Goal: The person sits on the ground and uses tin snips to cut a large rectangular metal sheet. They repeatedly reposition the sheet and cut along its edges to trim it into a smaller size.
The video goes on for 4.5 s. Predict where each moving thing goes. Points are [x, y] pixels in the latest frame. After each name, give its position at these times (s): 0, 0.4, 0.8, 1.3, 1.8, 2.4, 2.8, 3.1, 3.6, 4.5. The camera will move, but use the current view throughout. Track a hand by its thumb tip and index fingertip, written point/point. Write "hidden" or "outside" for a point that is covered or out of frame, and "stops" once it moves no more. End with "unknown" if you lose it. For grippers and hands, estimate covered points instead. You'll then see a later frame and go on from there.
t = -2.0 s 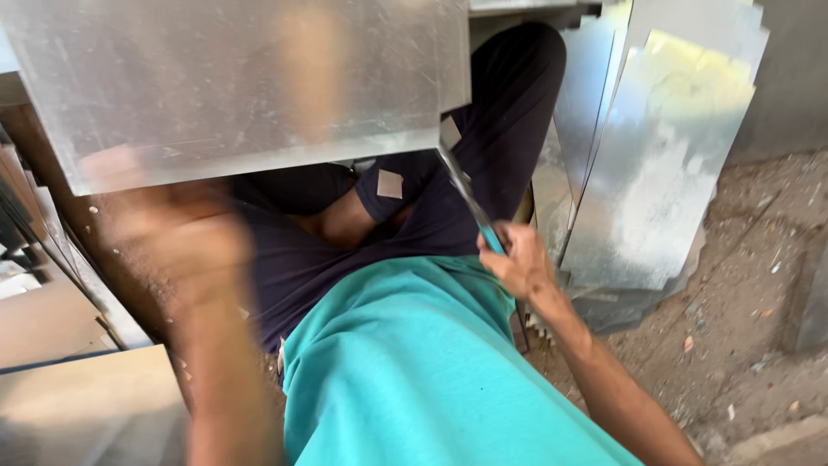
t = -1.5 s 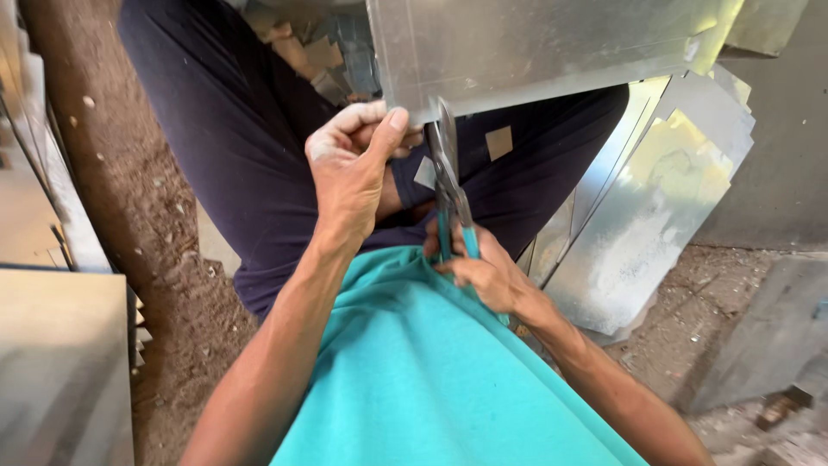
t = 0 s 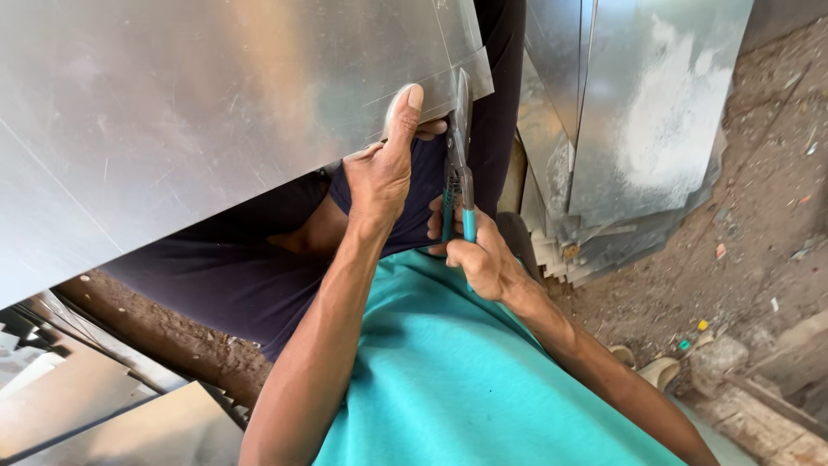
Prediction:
tin snips with teal handles: [459, 168] [466, 165] [460, 153] [459, 174] [382, 221] [346, 215] [397, 209] [459, 176] [429, 155] [408, 177]
scratched grey metal sheet: [220, 104] [229, 108] [180, 92] [148, 110] [305, 57] [284, 81] [234, 116] [168, 139] [183, 136] [139, 146]
left hand: [418, 99]/[424, 93] [420, 103]/[421, 93] [396, 67]/[397, 75] [58, 257]/[77, 235] [231, 201]/[235, 184] [234, 234]/[238, 222] [144, 185]/[165, 160] [354, 136]/[358, 126] [372, 118]/[377, 106] [212, 196]/[234, 198]
right hand: [453, 251]/[431, 212] [460, 240]/[452, 236] [493, 211]/[485, 200] [480, 239]/[479, 235] [422, 292]/[399, 270] [390, 277]/[387, 268] [447, 261]/[425, 246] [471, 257]/[441, 221] [449, 245]/[425, 209] [452, 230]/[450, 223]

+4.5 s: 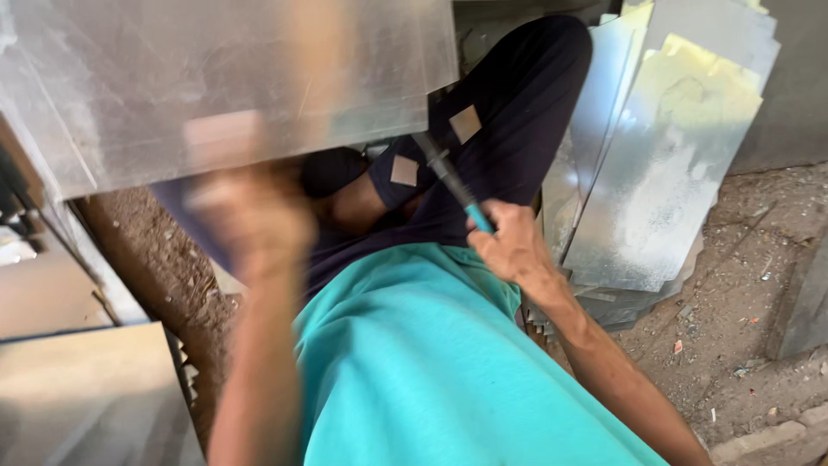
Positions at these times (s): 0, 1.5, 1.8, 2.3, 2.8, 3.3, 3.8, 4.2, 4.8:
tin snips with teal handles: [453, 181] [390, 191] [471, 193] [495, 175] [489, 174] [477, 179] [462, 195] [467, 174] [466, 180]
scratched grey metal sheet: [239, 78] [403, 67] [296, 53] [311, 47] [303, 55] outside outside outside hidden
left hand: [282, 141]/[297, 152] [239, 70]/[258, 125] [348, 107]/[373, 143] [478, 108]/[477, 104] [475, 110]/[473, 106] [439, 86]/[446, 98] [296, 127]/[274, 106] outside outside
right hand: [479, 239]/[478, 233] [420, 258]/[418, 256] [489, 266]/[466, 242] [477, 247]/[464, 210] [476, 240]/[465, 231] [494, 244]/[491, 239] [488, 249]/[484, 248] [473, 244]/[469, 241] [479, 241]/[466, 239]

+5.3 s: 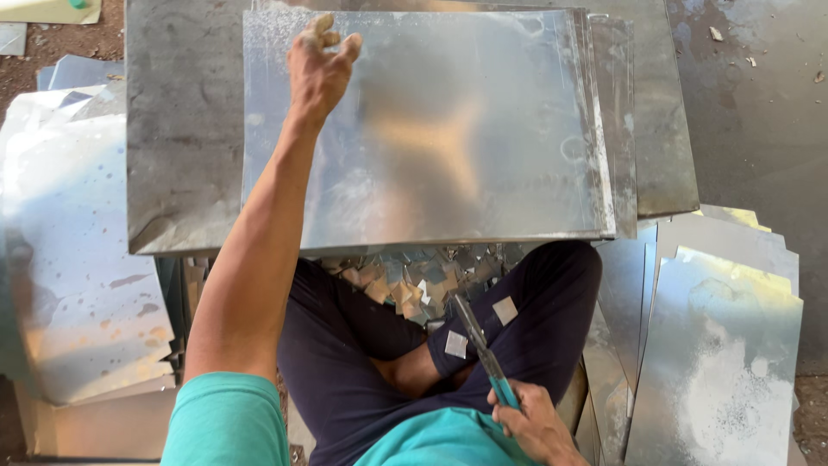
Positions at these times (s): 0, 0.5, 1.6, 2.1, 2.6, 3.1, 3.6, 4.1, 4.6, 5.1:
tin snips with teal handles: [483, 352] [477, 343] [416, 122] [403, 137] [393, 146] [432, 183] [443, 275] [485, 324] [452, 370] [433, 362]
bluish shiny metal sheet: [420, 127] [397, 147] [413, 156] [413, 156] [413, 156] [413, 156] [413, 156] [402, 193] [480, 206] [486, 224]
left hand: [355, 44]/[327, 19] [386, 175]/[362, 136] unknown
right hand: [499, 411]/[494, 407] [494, 398]/[487, 392] [451, 140]/[454, 102] [440, 148]/[441, 108] [436, 163]/[436, 132] [465, 221]/[474, 198] [450, 330]/[446, 328] [493, 397]/[483, 386] [474, 450]/[454, 413] [454, 437]/[440, 409]

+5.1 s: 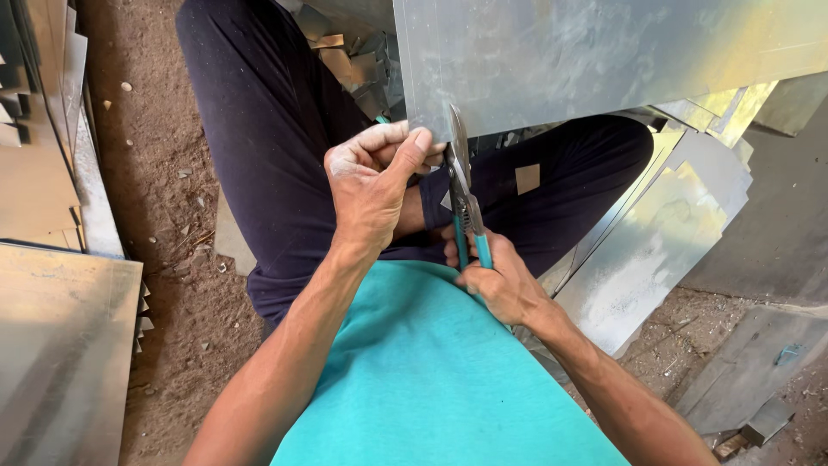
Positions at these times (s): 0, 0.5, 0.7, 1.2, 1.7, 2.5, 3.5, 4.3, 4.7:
tin snips with teal handles: [463, 197] [466, 196] [493, 222] [522, 213] [522, 204] [503, 228] [454, 199] [539, 242] [525, 222]
bluish shiny metal sheet: [602, 52] [594, 55] [420, 42] [383, 34] [381, 46] [368, 27] [553, 91] [364, 28] [388, 61]
left hand: [426, 132]/[429, 124] [430, 18]/[414, 78] [419, 87]/[427, 131] [537, 142]/[533, 138] [534, 144]/[530, 138] [283, 46]/[281, 51] [419, 138]/[422, 134] [498, 136]/[488, 151] [538, 159]/[530, 150]
right hand: [468, 277]/[449, 247] [470, 263]/[467, 262] [511, 288]/[490, 268] [498, 278]/[486, 239] [497, 264]/[488, 263] [509, 282]/[503, 279] [459, 274]/[440, 251] [510, 301]/[498, 270] [497, 279]/[491, 241]

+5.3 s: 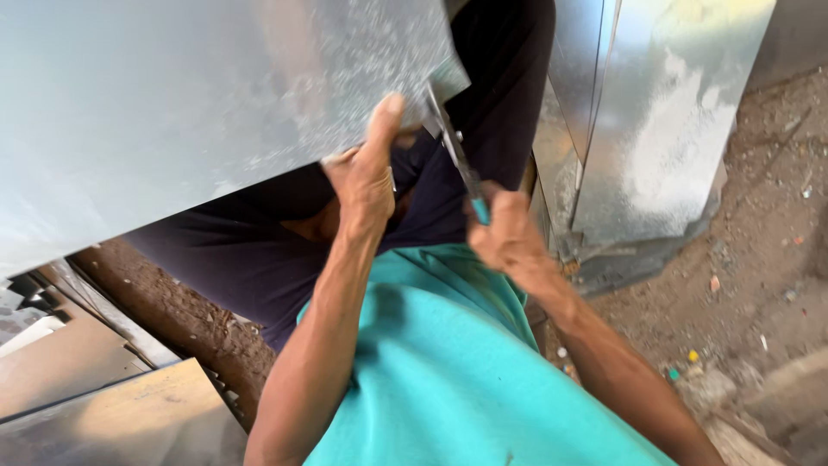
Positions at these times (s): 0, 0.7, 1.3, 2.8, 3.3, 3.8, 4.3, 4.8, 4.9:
tin snips with teal handles: [458, 155] [456, 182] [354, 218] [425, 177] [424, 165] [405, 164] [414, 191] [342, 216] [332, 217]
bluish shiny metal sheet: [207, 97] [126, 117] [342, 32] [170, 116] [187, 125] [112, 129] [114, 153] [317, 66] [306, 65]
left hand: [403, 98]/[396, 92] outside [230, 202]/[229, 184] [366, 111]/[369, 103] [371, 109]/[371, 101] [324, 96]/[327, 109] outside/[9, 226] [231, 200]/[230, 188] [229, 201]/[231, 190]
right hand: [475, 211]/[471, 207] [473, 247]/[474, 247] [394, 296]/[371, 267] [439, 257]/[411, 221] [435, 247]/[420, 231] [455, 239]/[453, 227] [447, 250]/[446, 253] [381, 291]/[355, 260] [372, 297]/[343, 262]

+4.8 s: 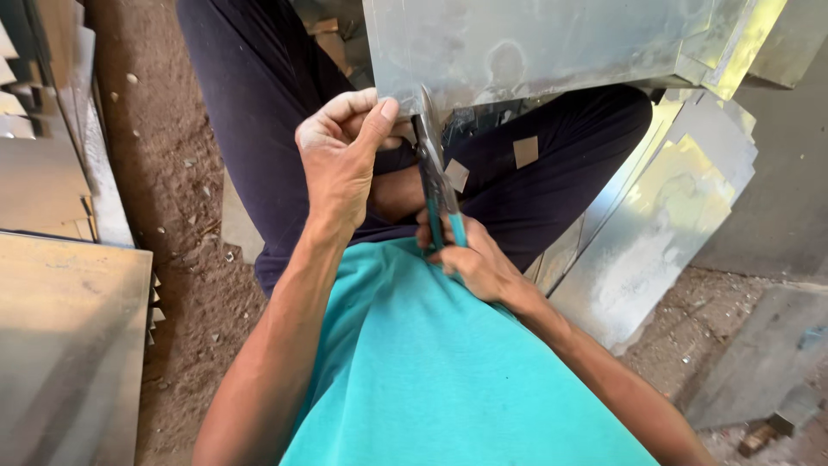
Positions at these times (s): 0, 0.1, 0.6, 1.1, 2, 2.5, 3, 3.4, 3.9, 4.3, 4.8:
tin snips with teal handles: [437, 179] [431, 175] [437, 169] [475, 207] [524, 187] [510, 193] [511, 207] [516, 196] [498, 218] [476, 183] [438, 170]
bluish shiny metal sheet: [537, 45] [534, 39] [530, 40] [429, 42] [412, 24] outside outside hidden hidden hidden hidden
left hand: [384, 108]/[382, 99] [385, 107]/[385, 101] [385, 115]/[385, 111] [369, 66]/[387, 119] [537, 123]/[529, 124] [523, 113]/[495, 102] [411, 71]/[395, 39] unknown
right hand: [442, 259]/[418, 224] [436, 259]/[409, 220] [439, 244]/[434, 244] [494, 271]/[470, 248] [497, 247]/[485, 236] [513, 250]/[521, 239] [507, 258]/[502, 253] [511, 266]/[506, 262] [500, 275]/[495, 271] [479, 254]/[466, 244] [446, 256]/[422, 217]

